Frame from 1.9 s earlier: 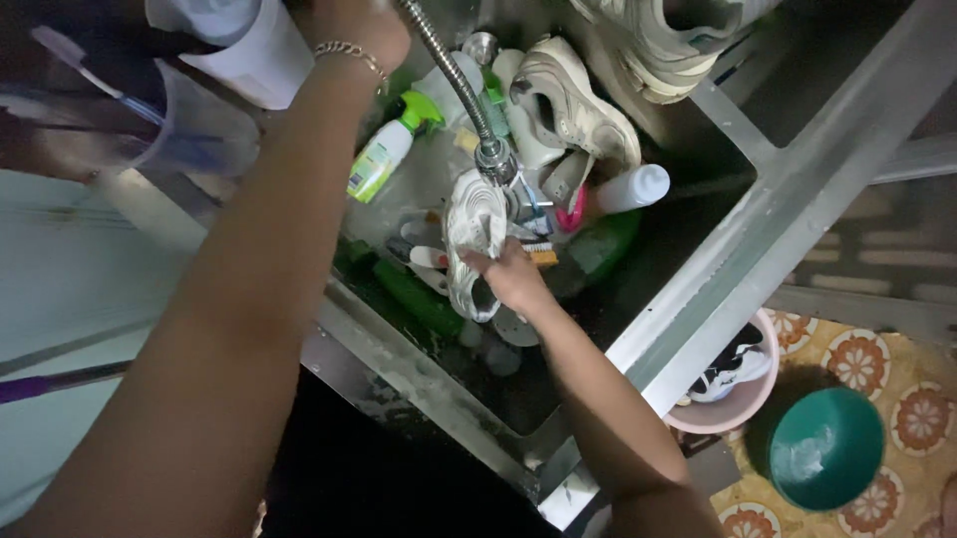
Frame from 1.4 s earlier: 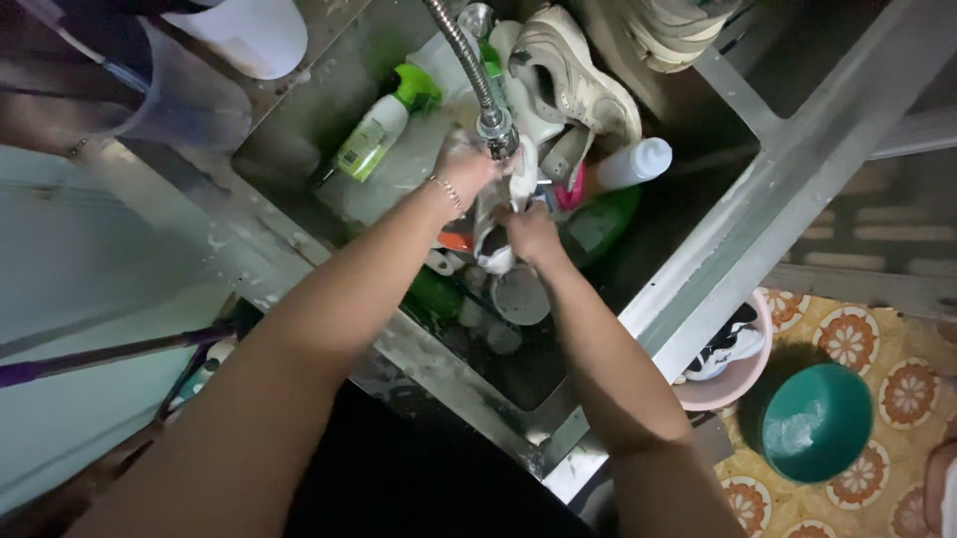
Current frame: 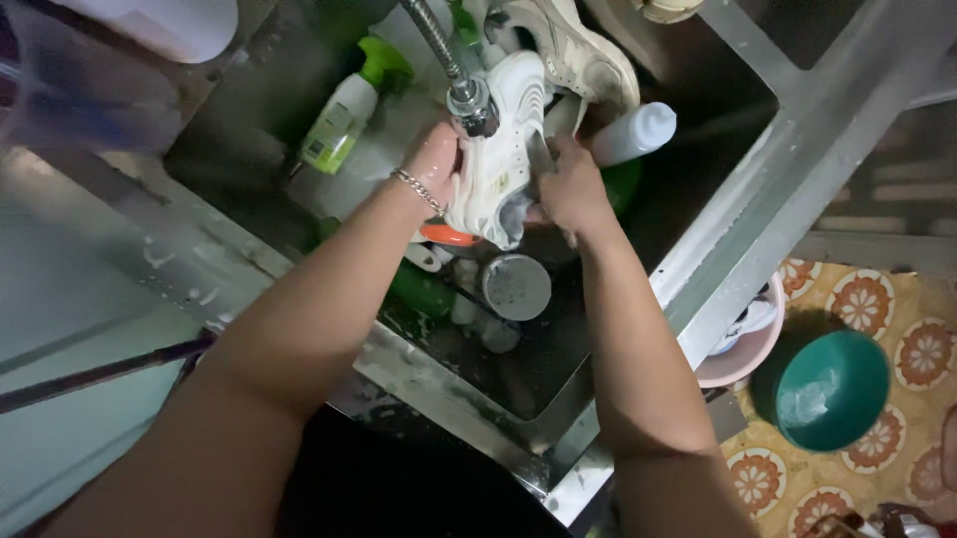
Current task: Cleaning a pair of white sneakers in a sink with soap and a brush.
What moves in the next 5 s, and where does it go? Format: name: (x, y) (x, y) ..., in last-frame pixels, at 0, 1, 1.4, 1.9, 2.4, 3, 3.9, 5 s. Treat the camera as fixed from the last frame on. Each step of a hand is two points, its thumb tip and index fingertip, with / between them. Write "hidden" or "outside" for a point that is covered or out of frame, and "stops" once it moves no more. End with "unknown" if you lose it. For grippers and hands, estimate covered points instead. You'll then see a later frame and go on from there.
white sneaker with grey lining: (499, 152) (483, 140) (481, 145) (501, 134) (500, 122) (496, 119) (513, 107) (482, 115)
left hand: (473, 120)/(496, 131) (445, 54)/(466, 50) (443, 51)/(464, 66) (460, 76)/(476, 84) (476, 106)/(474, 82) (457, 104)/(459, 96) (519, 114)/(490, 103) (465, 103)/(465, 58)
right hand: (541, 171)/(538, 145) (494, 136)/(509, 117) (492, 123)/(487, 108) (539, 75)/(529, 123) (532, 85)/(523, 94) (510, 109)/(497, 146) (528, 80)/(486, 99) (511, 91)/(472, 100)

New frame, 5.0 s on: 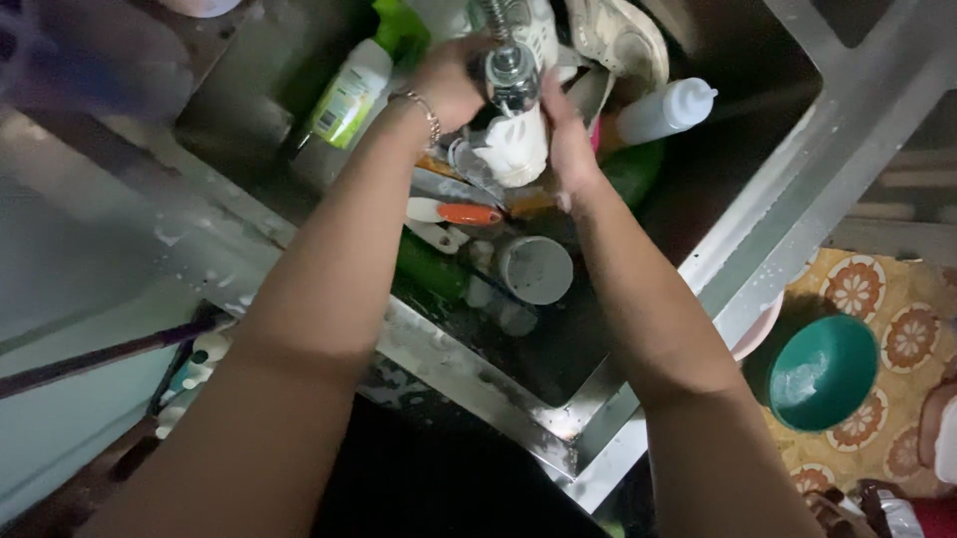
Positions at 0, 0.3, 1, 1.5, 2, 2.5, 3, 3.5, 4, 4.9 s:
white sneaker with grey lining: (516, 102) (464, 62) (437, 52) (409, 314) (408, 341) (424, 330) (420, 356) (411, 332) (399, 338) (383, 336)
grey insole: hidden hidden (501, 140) (537, 117) (574, 202) (582, 246) (540, 280) (572, 301) (477, 451) hidden
left hand: (499, 89)/(500, 40) (436, 50)/outside (397, 74)/outside (382, 311)/(373, 238) (410, 369)/(394, 332) (412, 358)/(412, 318) (404, 331)/(395, 310) (397, 264)/(393, 253) (379, 268)/(391, 264) (378, 287)/(388, 276)
right hand: (550, 78)/(505, 86) (491, 177)/(491, 151) (504, 154)/(510, 133) (535, 137)/(546, 110) (616, 218)/(648, 151) (596, 273)/(624, 200) (531, 263)/(542, 256) (577, 278)/(574, 270) (467, 448)/(446, 392) (383, 377)/(383, 321)

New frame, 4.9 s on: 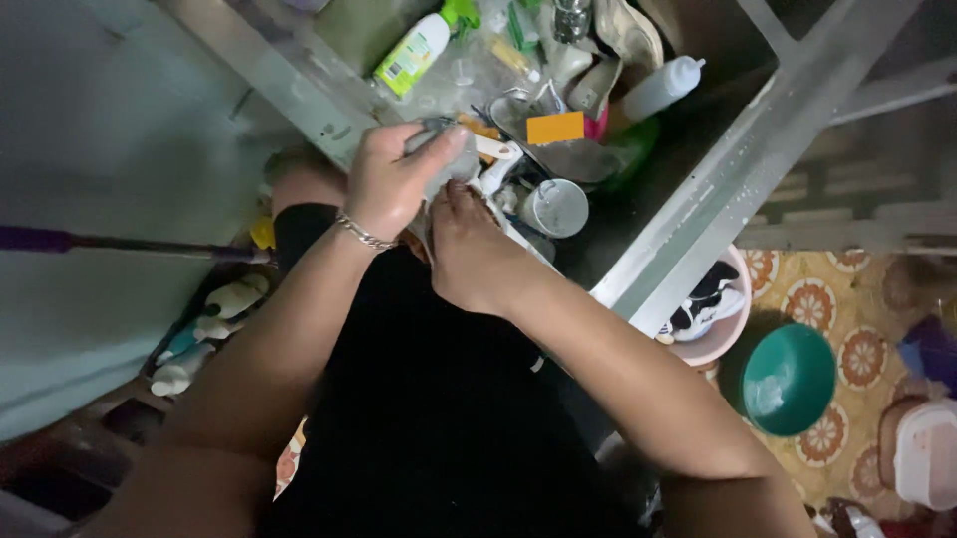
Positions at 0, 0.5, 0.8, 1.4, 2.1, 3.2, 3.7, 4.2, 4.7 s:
white sneaker with grey lining: (452, 194) (443, 214) (467, 242) (463, 232) (513, 215) (504, 233) (512, 232) (514, 214) (505, 221)
orange scrub brush: (555, 129) (555, 129) (555, 129) (562, 106) (572, 142) (531, 187) (546, 167) (539, 173) (527, 196)
left hand: (459, 137)/(459, 144) (450, 140)/(459, 149) (462, 169)/(468, 171) (466, 160)/(465, 151) (536, 188)/(566, 162) (529, 204)/(560, 156) (526, 206)/(559, 162) (523, 190)/(551, 157) (509, 174)/(528, 141)
right hand: (440, 247)/(444, 196) (444, 279)/(429, 243) (571, 139)/(566, 131) (547, 119)/(555, 103) (585, 116)/(596, 136) (572, 132)/(580, 145) (586, 123)/(586, 135) (570, 133)/(577, 144) (555, 150)/(563, 158)

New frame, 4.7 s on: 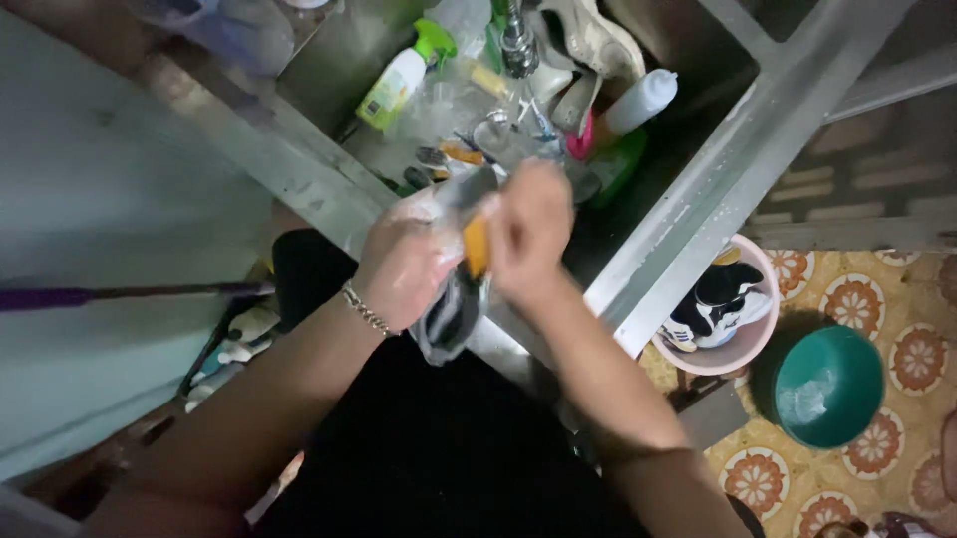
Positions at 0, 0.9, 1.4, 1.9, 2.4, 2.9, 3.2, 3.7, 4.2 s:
white sneaker with grey lining: (453, 272) (464, 287) (460, 299) (460, 299) (469, 284) (474, 273) (479, 267) (465, 253) (489, 248)
orange scrub brush: (476, 245) (473, 236) (468, 274) (478, 278) (496, 245) (509, 218) (513, 197) (563, 170) (512, 232)
left hand: (451, 228)/(472, 193) (481, 239)/(501, 222) (487, 258)/(505, 230) (476, 255)/(501, 227) (468, 263)/(495, 224) (469, 265)/(490, 232) (465, 268)/(487, 240) (460, 203)/(476, 175) (510, 277)/(480, 214)
right hand: (495, 202)/(504, 208) (511, 162)/(524, 179) (505, 176)/(522, 198) (509, 177)/(524, 191) (513, 196)/(525, 186) (514, 180)/(522, 191) (511, 174)/(520, 187) (580, 143)/(563, 160) (532, 207)/(514, 218)

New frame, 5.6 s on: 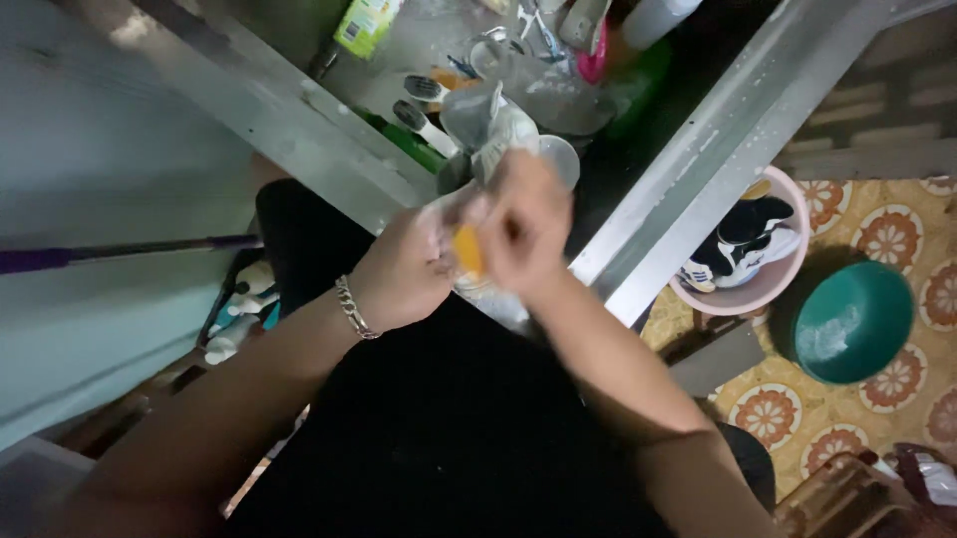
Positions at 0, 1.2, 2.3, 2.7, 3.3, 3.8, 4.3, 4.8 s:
white sneaker with grey lining: (490, 172) (504, 192) (496, 190) (427, 198) (389, 204) (418, 216) (453, 242) (469, 261)
orange scrub brush: (468, 250) (525, 237) (548, 166) (573, 137) (524, 136) (489, 213) (523, 158) (466, 240)
left hand: (468, 258)/(495, 202) (505, 269)/(518, 222) (476, 258)/(493, 202) (345, 253)/(376, 227) (333, 181)/(340, 184) (438, 226)/(413, 193) (478, 250)/(472, 225) (499, 239)/(494, 231)
right hand: (499, 179)/(519, 195) (539, 204)/(553, 224) (573, 143)/(588, 162) (567, 145)/(572, 133) (501, 164)/(507, 146) (462, 226)/(482, 181) (549, 158)/(544, 138) (521, 161)/(535, 187)

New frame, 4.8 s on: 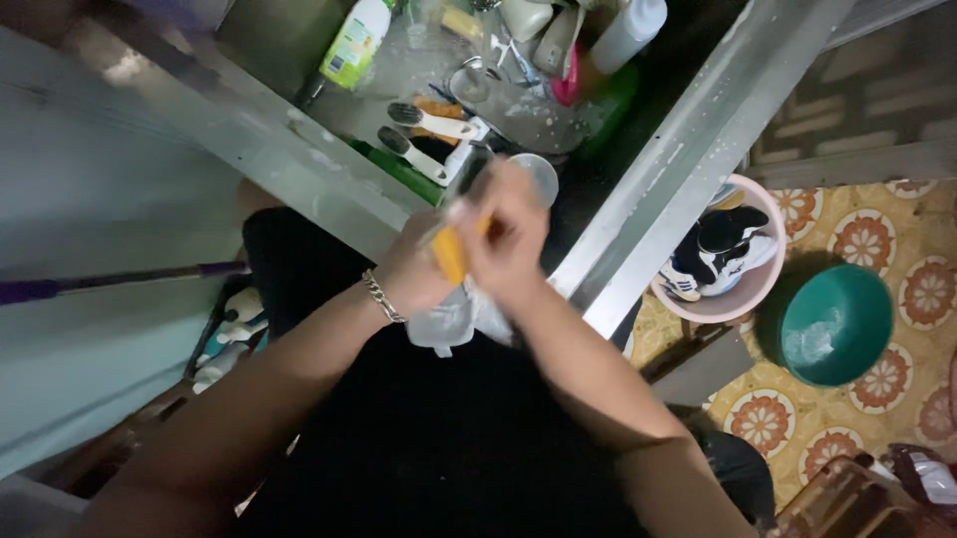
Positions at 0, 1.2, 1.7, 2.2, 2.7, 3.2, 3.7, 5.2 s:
white sneaker with grey lining: (452, 269) (454, 267) (448, 119) (502, 54) (508, 33) (507, 20) (514, 19) (498, 89)
orange scrub brush: (450, 253) (464, 239) (444, 182) (427, 136) stops
left hand: (479, 247)/(475, 240) (459, 252)/(464, 232) (439, 103)/(452, 88) (478, 15)/(476, 9) outside outside (475, 15)/outside (475, 80)/(478, 71)
right hand: (496, 171)/(510, 195) (471, 199)/(497, 214) (490, 89)/(462, 99) (490, 39)/outside (496, 15)/outside (521, 2)/(502, 3) outside (515, 94)/(500, 95)

